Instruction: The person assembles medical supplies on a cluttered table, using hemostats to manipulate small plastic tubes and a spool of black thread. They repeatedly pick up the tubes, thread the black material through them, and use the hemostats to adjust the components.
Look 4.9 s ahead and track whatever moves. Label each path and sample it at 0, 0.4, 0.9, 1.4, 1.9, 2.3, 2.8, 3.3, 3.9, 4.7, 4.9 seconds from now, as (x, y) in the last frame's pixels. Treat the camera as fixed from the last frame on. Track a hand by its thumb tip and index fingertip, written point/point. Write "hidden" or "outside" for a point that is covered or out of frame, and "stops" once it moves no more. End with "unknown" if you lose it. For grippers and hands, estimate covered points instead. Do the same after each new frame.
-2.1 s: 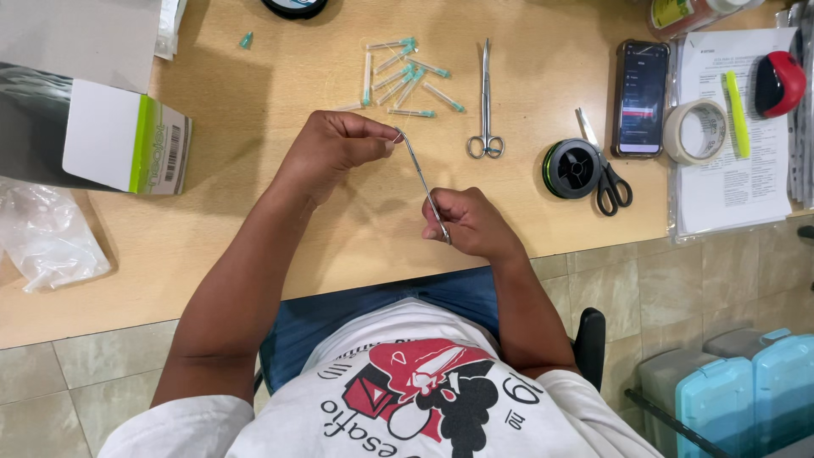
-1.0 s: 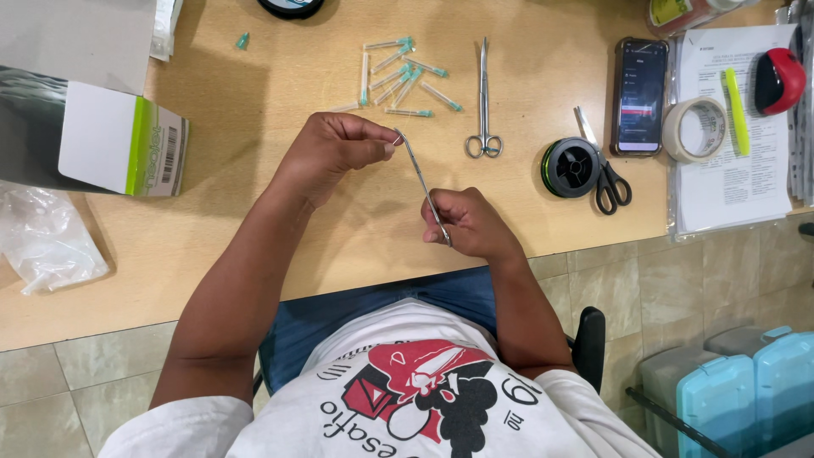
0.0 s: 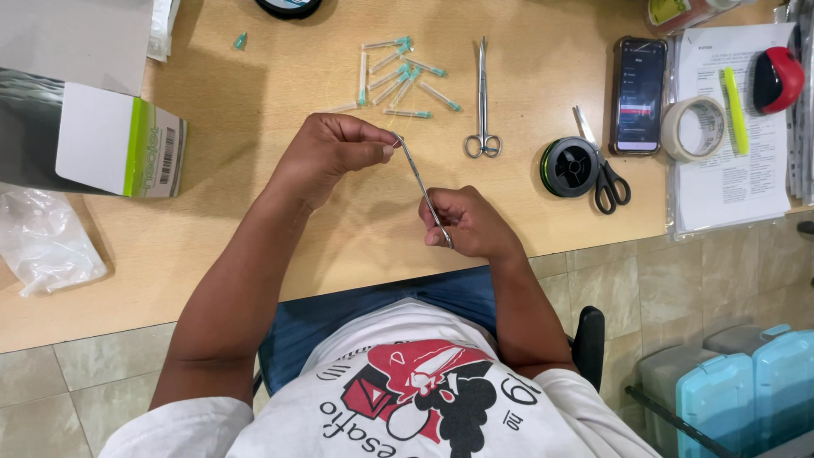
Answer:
steel hemostat: (425, 190) (424, 187) (426, 208) (429, 196) stops
curved needle with thin thread: (396, 141) (396, 140) (358, 109) (387, 147) (417, 187) (421, 176) (423, 139) (417, 158) (419, 170) (401, 174) (402, 180)
left hand: (395, 154)/(398, 137) (396, 154)/(398, 135) (353, 115)/(354, 104) (377, 151)/(377, 146) (407, 197)/(405, 193) (411, 186)/(412, 181) (399, 142)/(408, 122) (411, 172)/(416, 148) (404, 189)/(412, 165) (393, 171)/(396, 133) (398, 180)/(402, 145)
right hand: (418, 244)/(427, 230) (417, 235)/(430, 228) (439, 243)/(441, 204) (437, 188)/(436, 171) (426, 182)/(425, 175) (432, 152)/(429, 151) (426, 155)/(422, 155) (433, 157)/(427, 158) (437, 156)/(427, 158) (414, 179)/(417, 180) (417, 181)/(415, 182)

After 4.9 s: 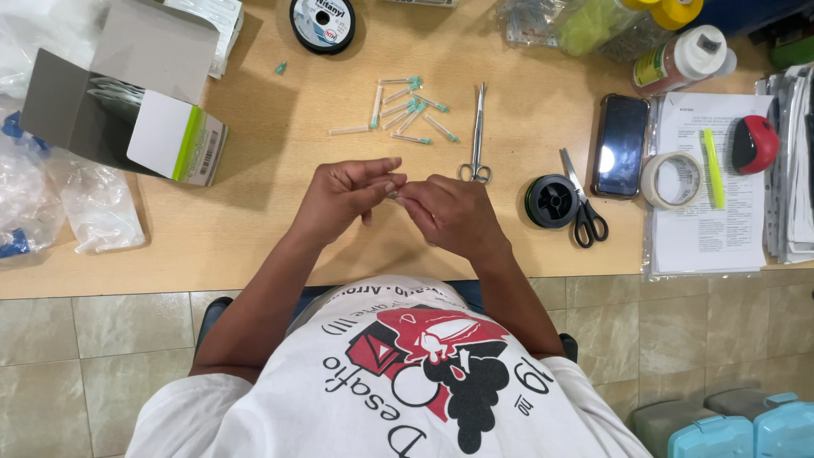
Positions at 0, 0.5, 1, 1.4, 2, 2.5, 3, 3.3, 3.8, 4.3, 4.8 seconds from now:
curved needle with thin thread: (393, 192) (388, 188) (403, 193) (403, 198) (406, 205) stops
left hand: (391, 192)/(398, 164) (378, 182)/(386, 155) (394, 207)/(405, 179) (394, 201)/(404, 178) (400, 219)/(409, 201) stops

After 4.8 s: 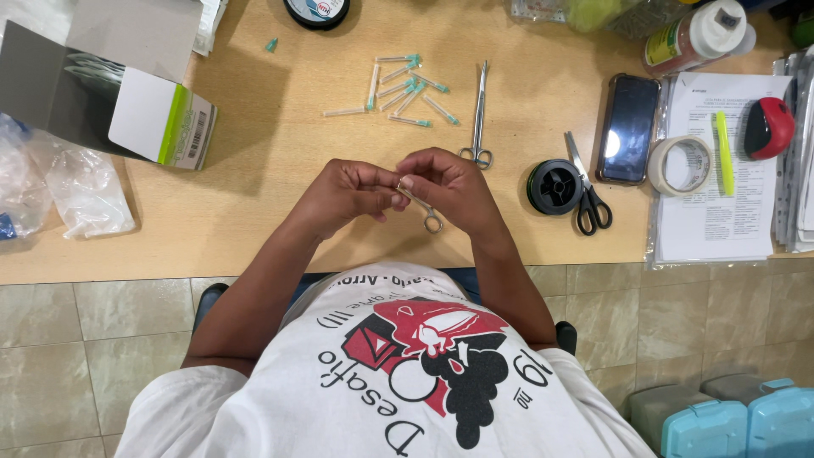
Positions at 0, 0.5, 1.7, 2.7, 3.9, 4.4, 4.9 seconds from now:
curved needle with thin thread: (399, 190) (392, 197) (386, 177) (383, 193) (406, 163) stops
clear needle cap for thread: (345, 112) (345, 112) (345, 112) (345, 112) (391, 157) (396, 163) (398, 169)
left hand: (399, 204)/(405, 183) (399, 212)/(396, 182) (386, 177)/(389, 174) (382, 199)/(385, 198) (383, 155)/(386, 154) (390, 161)/(392, 160) (386, 166)/(390, 166)
right hand: (403, 185)/(399, 171) (394, 210)/(388, 165) (369, 218)/(384, 155) (386, 198)/(384, 188) (416, 162)/(415, 160) (416, 164)/(414, 162) (412, 170)/(413, 168)

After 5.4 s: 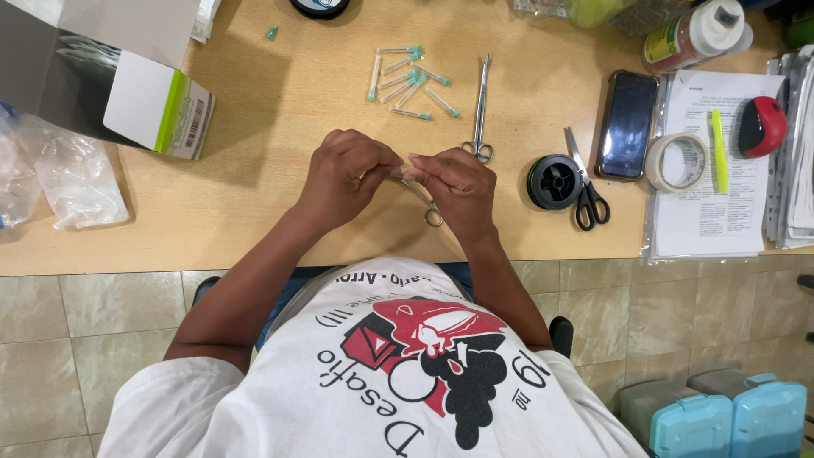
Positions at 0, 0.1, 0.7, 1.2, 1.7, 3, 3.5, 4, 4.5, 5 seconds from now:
clear needle cap for thread: (403, 167) (404, 167) (406, 169) (405, 174) (404, 176) (408, 172) (415, 166) (410, 152) (403, 140) (399, 136)
left hand: (391, 163)/(392, 164) (392, 164)/(394, 166) (394, 166)/(410, 162) (403, 170)/(404, 165) (401, 180)/(403, 175) (407, 175)/(403, 171) (412, 167)/(411, 168) (404, 144)/(415, 115) (399, 145)/(399, 119) (397, 140)/(395, 117)
right hand: (410, 170)/(414, 158) (409, 171)/(413, 155) (426, 160)/(424, 140) (411, 176)/(411, 153) (409, 182)/(409, 162) (406, 177)/(412, 168) (414, 167)/(420, 160) (416, 147)/(427, 132) (411, 138)/(412, 129) (407, 138)/(406, 130)

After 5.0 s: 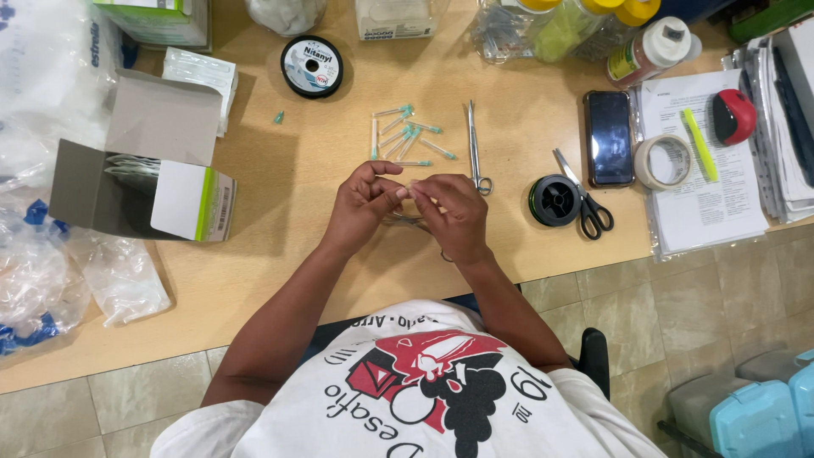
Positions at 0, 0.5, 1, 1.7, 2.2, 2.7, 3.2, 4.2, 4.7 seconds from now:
black spool of green line: (555, 201) (555, 201) (555, 201) (555, 201) (555, 201) (555, 201) (555, 201) (547, 194) (508, 197)
clear needle cap for thread: (408, 190) (411, 183) (391, 83) (395, 100) stops
needle with teal hub: (424, 163) (424, 163) (424, 163) hidden hidden (423, 209) (466, 178) (429, 197) (429, 197)
clear needle cap: (411, 163) (411, 163) (411, 163) hidden hidden (416, 213) (382, 179) (395, 184) (382, 186)
left hand: (404, 192)/(399, 172) (403, 190)/(398, 172) (343, 143)/(342, 143) (404, 190)/(401, 161) (417, 203)/(415, 200) (415, 209)/(420, 222) (387, 184)/(383, 174) (413, 184)/(407, 171) (471, 216)/(473, 209)
right hand: (415, 190)/(414, 183) (420, 181)/(418, 174) (411, 84)/(409, 76) (426, 173)/(425, 168) (420, 183)/(428, 194) (422, 197)/(442, 212) (478, 166)/(479, 173) (528, 220)/(562, 166) (488, 224)/(532, 163)

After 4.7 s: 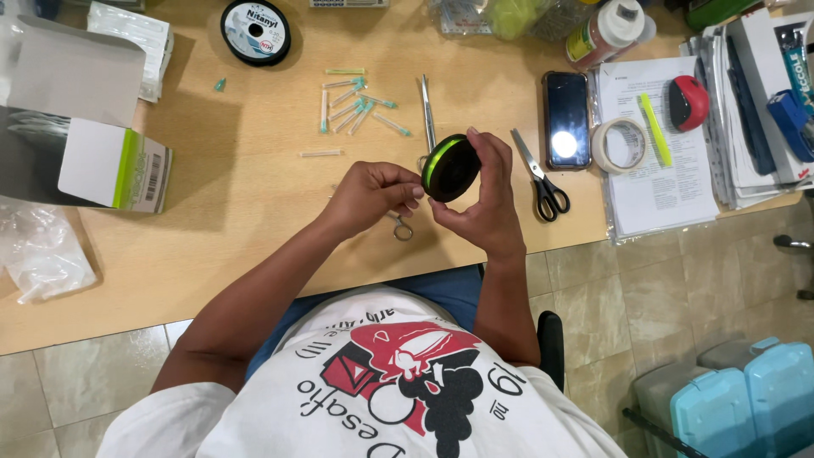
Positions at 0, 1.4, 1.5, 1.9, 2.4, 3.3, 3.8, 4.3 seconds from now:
black spool of green line: (450, 168) (414, 197) (415, 199) (413, 204) (416, 205) (441, 222) (454, 272) (445, 342)
left hand: (417, 191)/(421, 184) (389, 184)/(380, 165) (392, 193)/(397, 174) (386, 193)/(394, 191) (387, 189)/(373, 197) (215, 69)/(167, 81) unknown
right hand: (433, 198)/(472, 132) (417, 215)/(433, 183) (418, 215)/(434, 182) (418, 216)/(430, 189) (417, 218)/(429, 194) (446, 211)/(440, 185) (449, 226)/(428, 215) (415, 318)/(394, 323)

